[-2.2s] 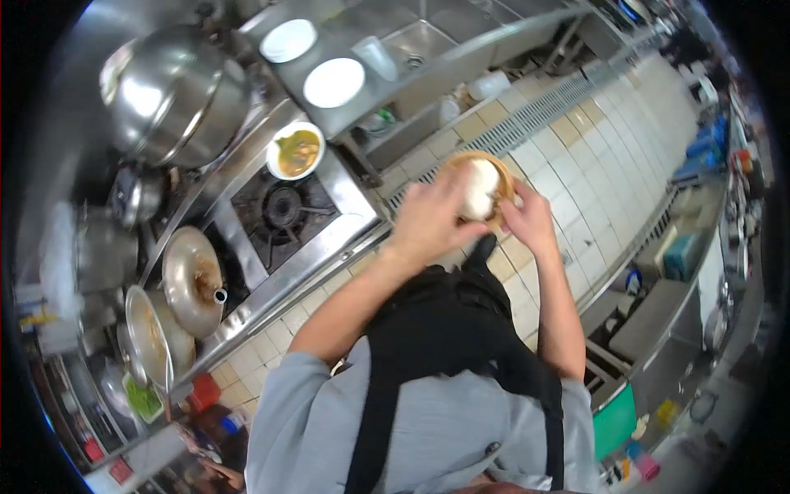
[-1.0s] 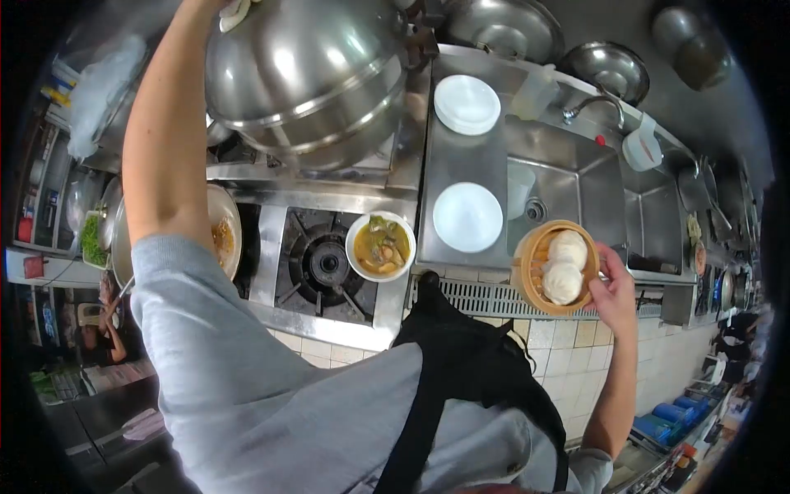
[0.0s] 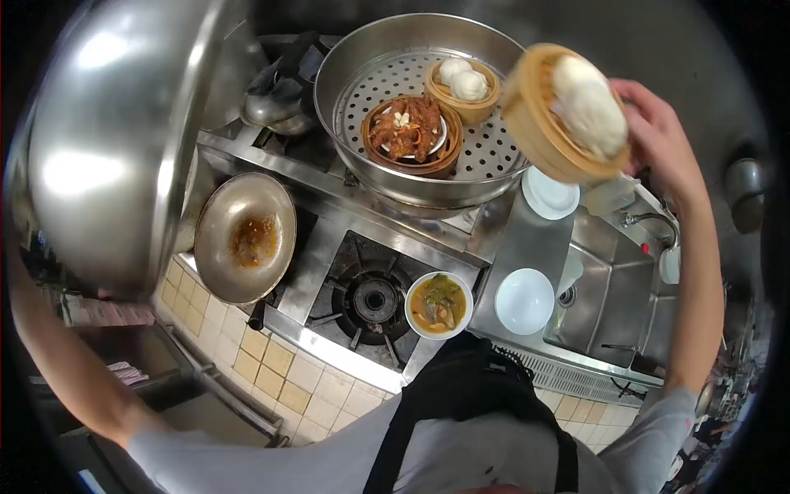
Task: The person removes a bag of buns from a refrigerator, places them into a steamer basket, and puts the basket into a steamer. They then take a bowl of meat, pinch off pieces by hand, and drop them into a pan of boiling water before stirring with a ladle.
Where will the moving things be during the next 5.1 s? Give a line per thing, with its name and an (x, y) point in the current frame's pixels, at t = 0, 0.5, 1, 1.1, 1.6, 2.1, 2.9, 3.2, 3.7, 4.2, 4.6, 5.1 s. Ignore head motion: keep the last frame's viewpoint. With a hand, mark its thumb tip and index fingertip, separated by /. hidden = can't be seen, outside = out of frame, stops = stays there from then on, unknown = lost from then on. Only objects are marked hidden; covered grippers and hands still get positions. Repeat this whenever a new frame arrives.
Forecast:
bamboo steamer basket with buns: (568, 114) (392, 57) (376, 78) (376, 78) hidden hidden hidden hidden hidden hidden hidden hidden
domed steel steamer lid: (117, 148) (120, 300) (126, 258) (132, 222) (374, 65) (435, 86) (449, 88) (453, 88) (487, 98) stops
off-white cloth: (75, 253) (52, 313) (48, 249) (46, 216) outside outside (475, 2) (474, 4) outside (732, 296) hidden hidden
right hand: (617, 106)/(602, 95) (428, 43)/(429, 41) (414, 48)/(416, 37) (431, 28)/(428, 14) (645, 268)/(645, 254) (592, 353)/(591, 347) (567, 344)/(568, 338) (565, 342)/(565, 336) (576, 361)/(578, 353) (569, 423)/(569, 418) (563, 477)/(561, 473) (592, 472)/(588, 470)

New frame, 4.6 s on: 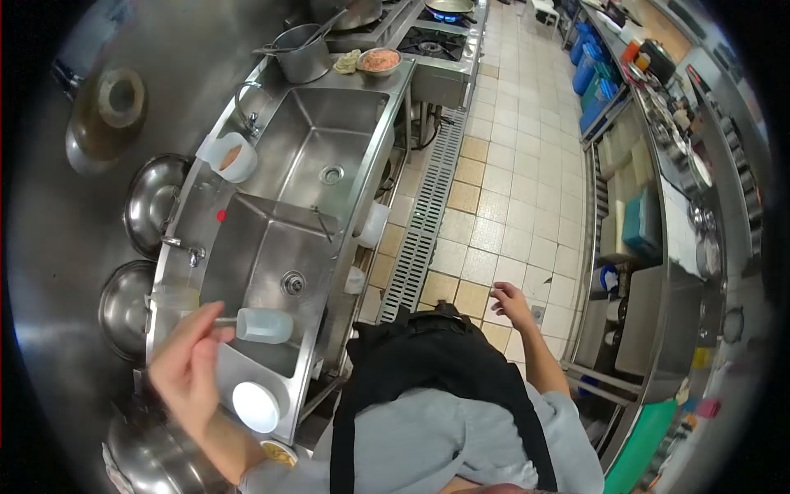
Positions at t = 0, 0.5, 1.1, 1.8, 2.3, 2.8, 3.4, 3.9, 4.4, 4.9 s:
steel bowl of raw meat: (379, 62) (379, 62) (379, 62) (379, 62) (379, 62) (379, 62) (379, 62) (379, 62) (394, 52) (433, 29)
left hand: (205, 336)/(203, 302) (369, 152)/(376, 153) (447, 50)/(451, 58) (479, 23)/(476, 28) (472, 13)/(472, 22) (474, 10)/(478, 15) (458, 29)/(460, 38) (392, 66)/(391, 76) (409, 57)/(401, 62) (438, 34)/(432, 36)
right hand: (494, 292)/(493, 287) (510, 214)/(509, 214) (546, 158)/(545, 163) (564, 69)/(561, 74) (553, 64)/(553, 69) (543, 48)/(543, 54) (532, 29)/(530, 32) (512, 16)/(511, 20) (503, 7)/(501, 9) (482, 8)/(479, 9)

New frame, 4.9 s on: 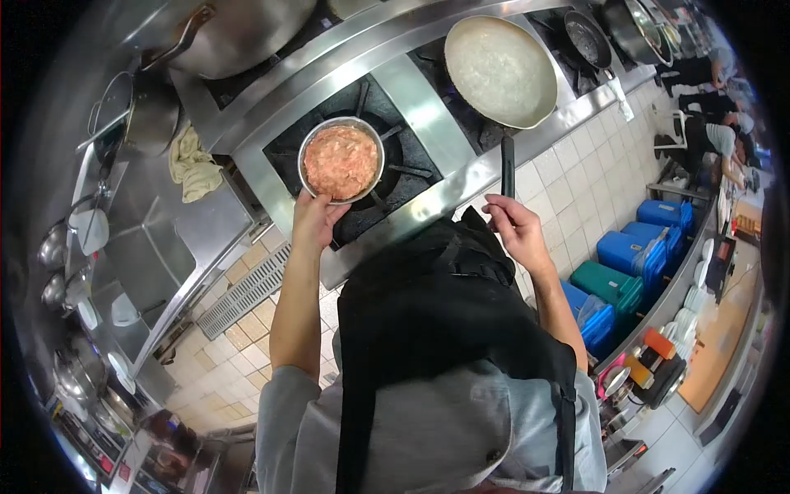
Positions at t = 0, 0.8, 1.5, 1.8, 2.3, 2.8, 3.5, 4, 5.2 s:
piece of raw meat: hidden hidden hidden hidden hidden (329, 150) (325, 150) (331, 170) (362, 175)
left hand: (329, 192)/(327, 177) (324, 189)/(326, 199) (334, 169)/(326, 139) (333, 164)/(327, 145) (330, 158)/(324, 154) (333, 153)/(332, 151) (320, 161)/(324, 155) (327, 174)/(336, 162) (342, 192)/(342, 178)
right hand: (495, 210)/(488, 200) (422, 197)/(419, 187) (399, 193)/(397, 179) (386, 184)/(381, 169) (350, 157)/(342, 137) (345, 162)/(337, 139) (332, 169)/(328, 149) (345, 167)/(342, 169) (358, 188)/(351, 175)

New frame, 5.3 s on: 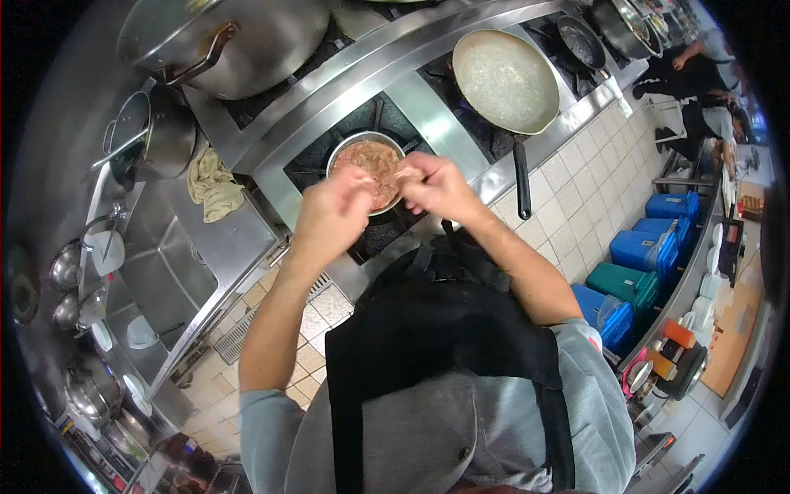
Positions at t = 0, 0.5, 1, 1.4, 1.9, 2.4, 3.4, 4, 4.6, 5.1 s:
piece of raw meat: (369, 186) (349, 167) (429, 144) (492, 101) hidden hidden hidden hidden hidden hidden
piece of raw meat: hidden hidden hidden hidden hidden hidden hidden (344, 175) (346, 176) (378, 179)
left hand: (364, 190)/(366, 181) (359, 169)/(348, 143) (447, 148)/(439, 131) (506, 105)/(488, 86) (344, 129)/(340, 116) (356, 181)/(351, 171) (349, 178)/(347, 166) (349, 185)/(347, 175) (345, 166)/(347, 165) (374, 178)/(378, 171)
right hand: (403, 184)/(395, 176) (439, 188)/(436, 181) (464, 173)/(449, 173) (471, 188)/(459, 187) (459, 189)/(451, 185) (426, 193)/(419, 192) (408, 180)/(401, 183) (412, 182)/(405, 186) (414, 182)/(407, 185) (397, 173)/(387, 168)

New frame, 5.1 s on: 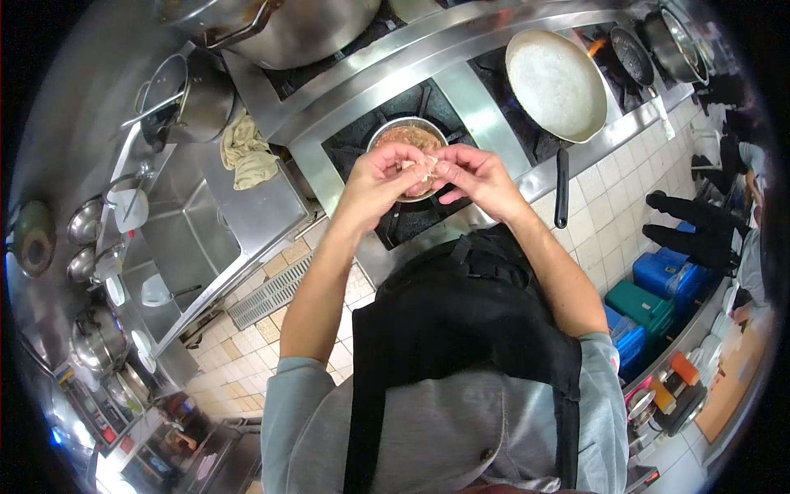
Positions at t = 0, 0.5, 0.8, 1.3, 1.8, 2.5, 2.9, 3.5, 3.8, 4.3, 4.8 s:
piece of raw meat: (422, 167) (392, 167) (406, 162) (438, 181) (466, 139) hidden hidden hidden hidden hidden hidden
piece of raw meat: hidden hidden hidden hidden hidden hidden hidden hidden (402, 145) (421, 158) (397, 167)
left hand: (419, 166)/(423, 159) (382, 149)/(391, 145) (408, 164)/(413, 146) (443, 181)/(438, 155) (483, 149)/(475, 127) (412, 100)/(411, 86) (404, 151)/(413, 132) (395, 152)/(397, 137) (401, 147)/(399, 134) (404, 166)/(409, 154) (381, 150)/(403, 144)
right hand: (442, 164)/(432, 157) (452, 173)/(443, 166) (455, 182)/(446, 175) (459, 180)/(448, 174) (503, 186)/(493, 177) (505, 183)/(496, 178) (468, 187)/(460, 182) (455, 169)/(448, 164) (458, 173)/(453, 166) (430, 161)/(422, 145) (439, 170)/(430, 158)

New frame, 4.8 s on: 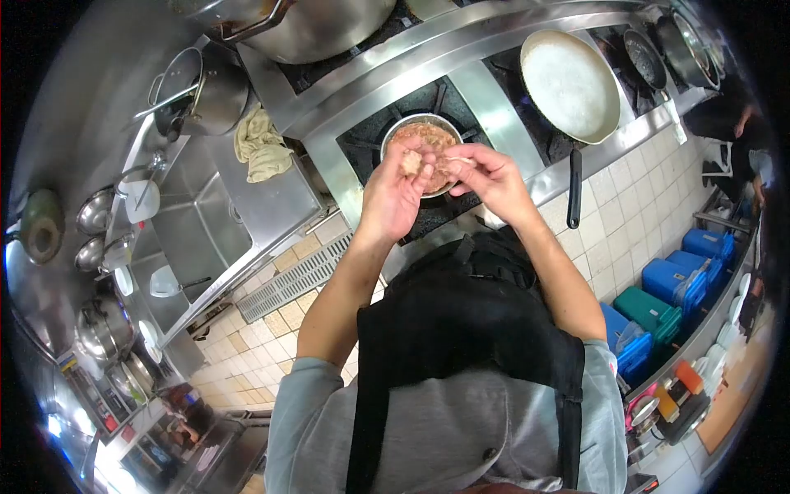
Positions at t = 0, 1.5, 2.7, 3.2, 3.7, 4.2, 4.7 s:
piece of raw meat: (412, 162) (521, 128) hidden hidden hidden hidden hidden
piece of raw meat: hidden hidden hidden (423, 159) (442, 184) (412, 183) (398, 174)
left hand: (397, 144)/(419, 140) (529, 141)/(514, 103) (434, 170)/(430, 151) (418, 156)/(420, 138) (425, 174)/(425, 162) (406, 167)/(419, 160) (394, 163)/(397, 161)
right hand: (454, 167)/(445, 155) (480, 190)/(472, 182) (476, 189)/(472, 180) (473, 167)/(463, 154) (457, 178)/(450, 174) (467, 171)/(460, 163) (474, 185)/(469, 179)

